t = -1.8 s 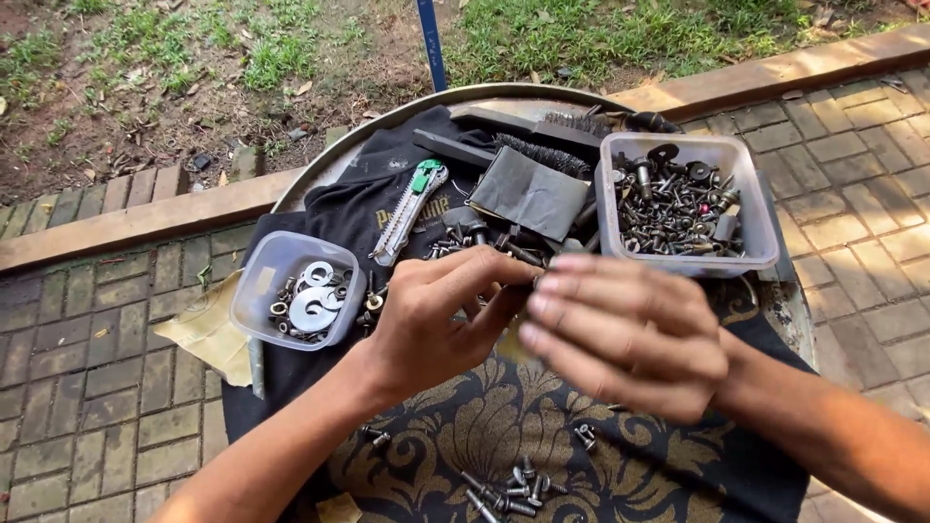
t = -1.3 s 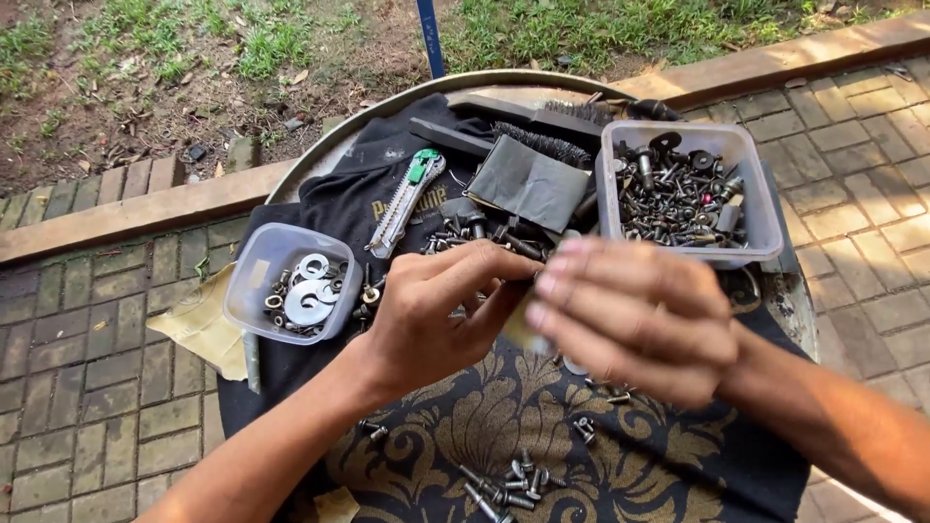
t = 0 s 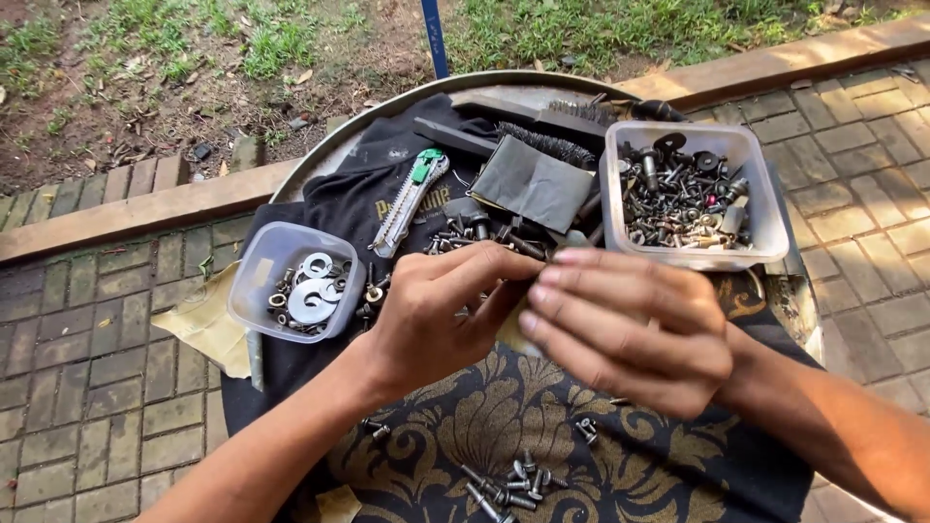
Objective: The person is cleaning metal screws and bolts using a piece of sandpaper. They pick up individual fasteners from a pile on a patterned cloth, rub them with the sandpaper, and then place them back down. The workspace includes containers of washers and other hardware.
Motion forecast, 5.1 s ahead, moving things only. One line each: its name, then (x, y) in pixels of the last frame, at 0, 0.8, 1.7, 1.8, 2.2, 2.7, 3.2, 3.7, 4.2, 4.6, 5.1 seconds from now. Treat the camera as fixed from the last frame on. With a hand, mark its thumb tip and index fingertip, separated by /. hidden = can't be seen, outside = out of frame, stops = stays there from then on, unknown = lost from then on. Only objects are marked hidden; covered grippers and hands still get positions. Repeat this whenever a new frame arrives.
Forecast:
folded yellow-brown sandpaper piece: (516, 333) (578, 218) (561, 218) (559, 219) (562, 225) (525, 273) (532, 272) (524, 291) (519, 329) (567, 227) (548, 238)
wide-head Phillips screw: hidden (534, 282) (520, 332) (525, 335) (519, 263) (507, 264) (512, 269) (517, 277) (521, 286) (544, 386) (573, 510)
left hand: (528, 278)/(533, 275) (518, 280)/(536, 277) (505, 329)/(525, 328) (513, 331)/(533, 331) (494, 261)/(518, 260) (499, 268)/(518, 260) (514, 275)/(520, 266) (520, 282)/(528, 275) (502, 276)/(526, 276) (533, 416)/(531, 418) (529, 319)/(520, 316)
right hand: (548, 326)/(533, 303) (604, 210)/(591, 210) (617, 296)/(574, 210) (607, 279)/(575, 212) (583, 219)/(573, 220) (521, 295)/(535, 285) (539, 295)/(540, 284) (545, 300)/(531, 287) (544, 285)/(554, 293) (616, 251)/(582, 215) (572, 221)/(553, 224)

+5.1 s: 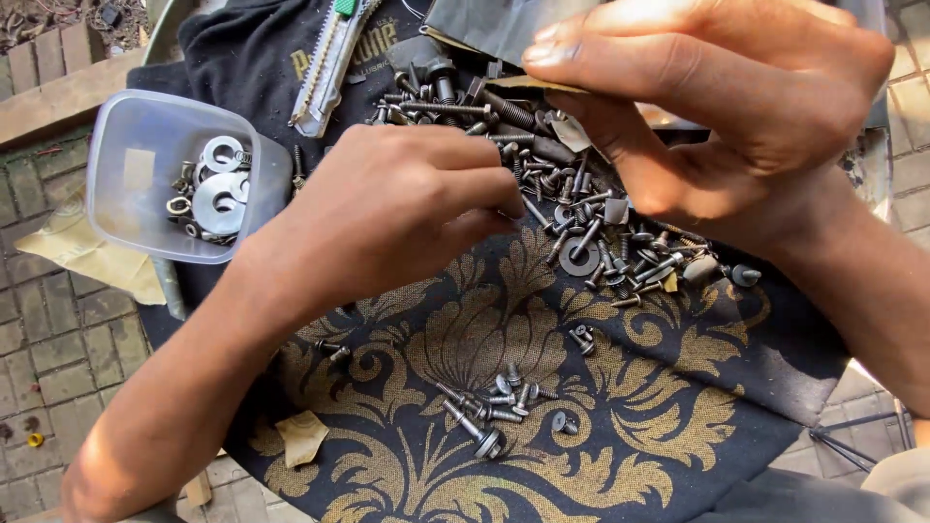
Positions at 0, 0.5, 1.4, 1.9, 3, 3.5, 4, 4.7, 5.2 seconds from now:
folded yellow-brown sandpaper piece: (535, 84) (553, 69) (595, 74) (548, 77) (482, 216) (511, 177) (551, 65) (521, 134) (521, 137)
small silver screw: hidden hidden (488, 97) (491, 98) (496, 100) (497, 102) (502, 115) hidden hidden
left hand: (510, 212)/(499, 208) (488, 205)/(498, 190) (473, 96)/(482, 77) (496, 121)/(483, 91) (495, 120)/(478, 104) (498, 123)/(478, 107) (500, 132)/(487, 110) (504, 140)/(497, 134) (504, 152)/(503, 143)
right hand: (573, 52)/(543, 59) (557, 57)/(542, 48) (586, 53)/(575, 47) (572, 62)/(555, 55) (522, 203)/(490, 178) (524, 211)/(497, 193) (529, 128)/(526, 109) (524, 157)/(504, 159) (521, 167)/(508, 168)

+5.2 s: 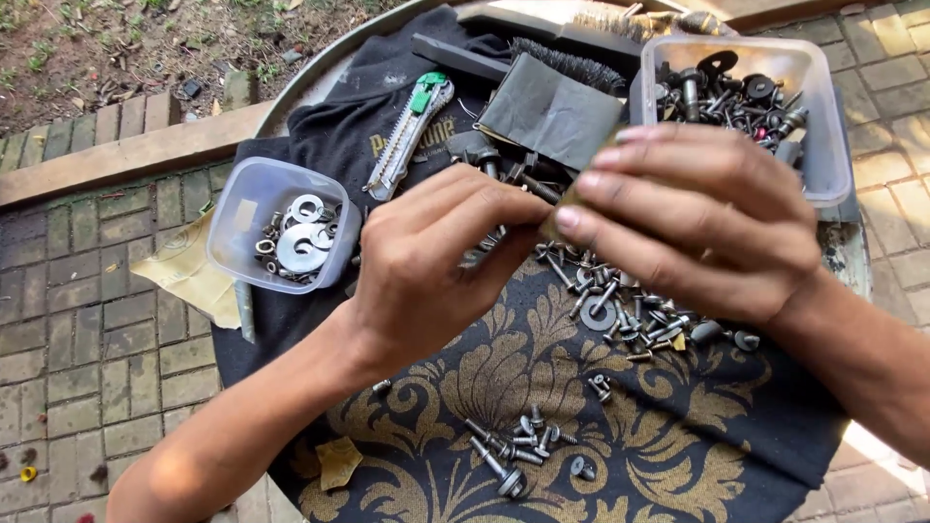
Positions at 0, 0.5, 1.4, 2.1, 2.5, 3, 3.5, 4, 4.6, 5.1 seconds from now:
folded yellow-brown sandpaper piece: (564, 212) (585, 198) (557, 285) (564, 303) (605, 229) (594, 229) (594, 216) (591, 220) (553, 294) (567, 280)
left hand: (549, 222)/(550, 215) (559, 245)/(551, 227) (564, 254)/(553, 245) (559, 252)/(565, 236) (560, 251)/(567, 231) (554, 259)/(564, 232) (560, 243)/(559, 235) (565, 254)/(559, 243) (547, 244)/(562, 244) (560, 255)/(555, 248)
right hand: (563, 233)/(553, 233) (569, 256)/(566, 240) (571, 277)/(554, 272) (595, 307)/(567, 286) (592, 286)/(582, 271) (579, 268)/(568, 258) (577, 260)/(568, 250) (579, 275)/(567, 263) (573, 301)/(554, 294) (572, 287)/(556, 281)

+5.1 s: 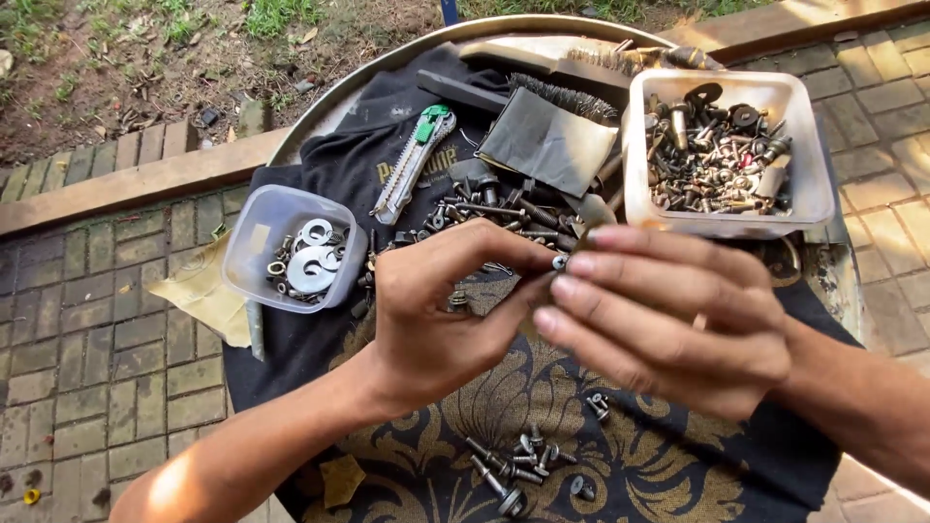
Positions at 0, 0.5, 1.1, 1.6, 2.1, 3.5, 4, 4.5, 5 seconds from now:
folded yellow-brown sandpaper piece: (559, 298) (558, 293) (576, 237) (622, 179) (560, 242) (535, 274) (564, 235) (569, 226) (568, 209)
small silver screw: (558, 261) (559, 263) (556, 254) (553, 245) hidden hidden hidden (553, 236) (555, 235)
left hand: (553, 274)/(547, 267) (556, 273)/(544, 270) (555, 274)/(544, 268) (562, 261)/(544, 245) (540, 245)/(540, 233) (546, 259)/(547, 248) (541, 243)/(543, 239) stops
right hand: (564, 304)/(548, 299) (559, 318)/(542, 307) (572, 275)/(562, 269) (647, 183)/(658, 169) (571, 258)/(579, 250) (558, 310)/(547, 290) (578, 263)/(582, 261) (572, 252)/(583, 247) (576, 265)/(556, 251)

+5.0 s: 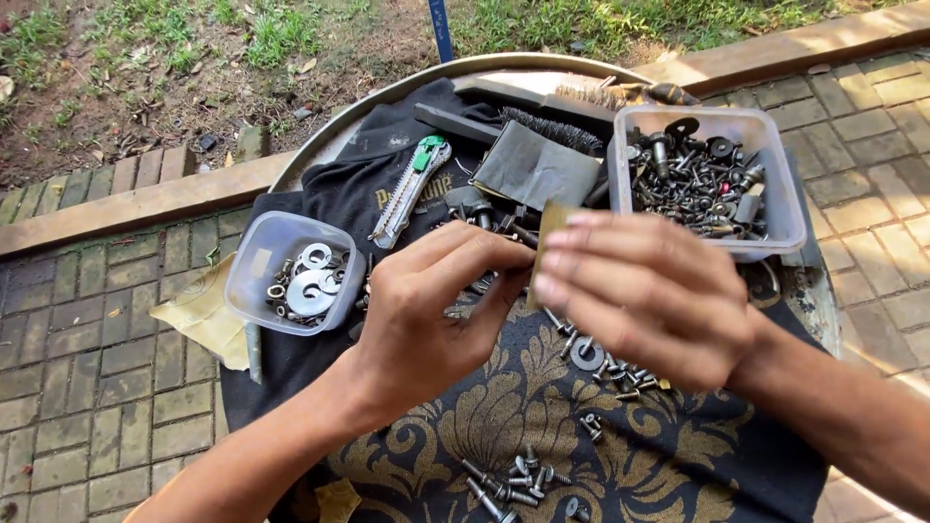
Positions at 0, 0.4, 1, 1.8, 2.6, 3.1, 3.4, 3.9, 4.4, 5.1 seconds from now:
folded yellow-brown sandpaper piece: (552, 240) (562, 235) (566, 244) (572, 249) (573, 258) (567, 263) (570, 245) (572, 238) (573, 238) (568, 294)
left hand: (526, 269)/(530, 268) (527, 280)/(540, 273) (530, 276)/(537, 261) (539, 291)/(543, 283) (536, 287)/(539, 279) (535, 279)/(549, 273) (537, 281)/(547, 276) (533, 281)/(545, 276) (537, 289)/(540, 283) (533, 275)/(544, 269)
right hand: (561, 291)/(542, 278) (557, 288)/(549, 278) (561, 302)/(548, 299) (565, 317)/(554, 303) (566, 331)/(545, 315) (562, 337)/(550, 315) (571, 324)/(546, 311) (559, 327)/(546, 316) (557, 323)/(543, 310) (555, 341)/(544, 332)

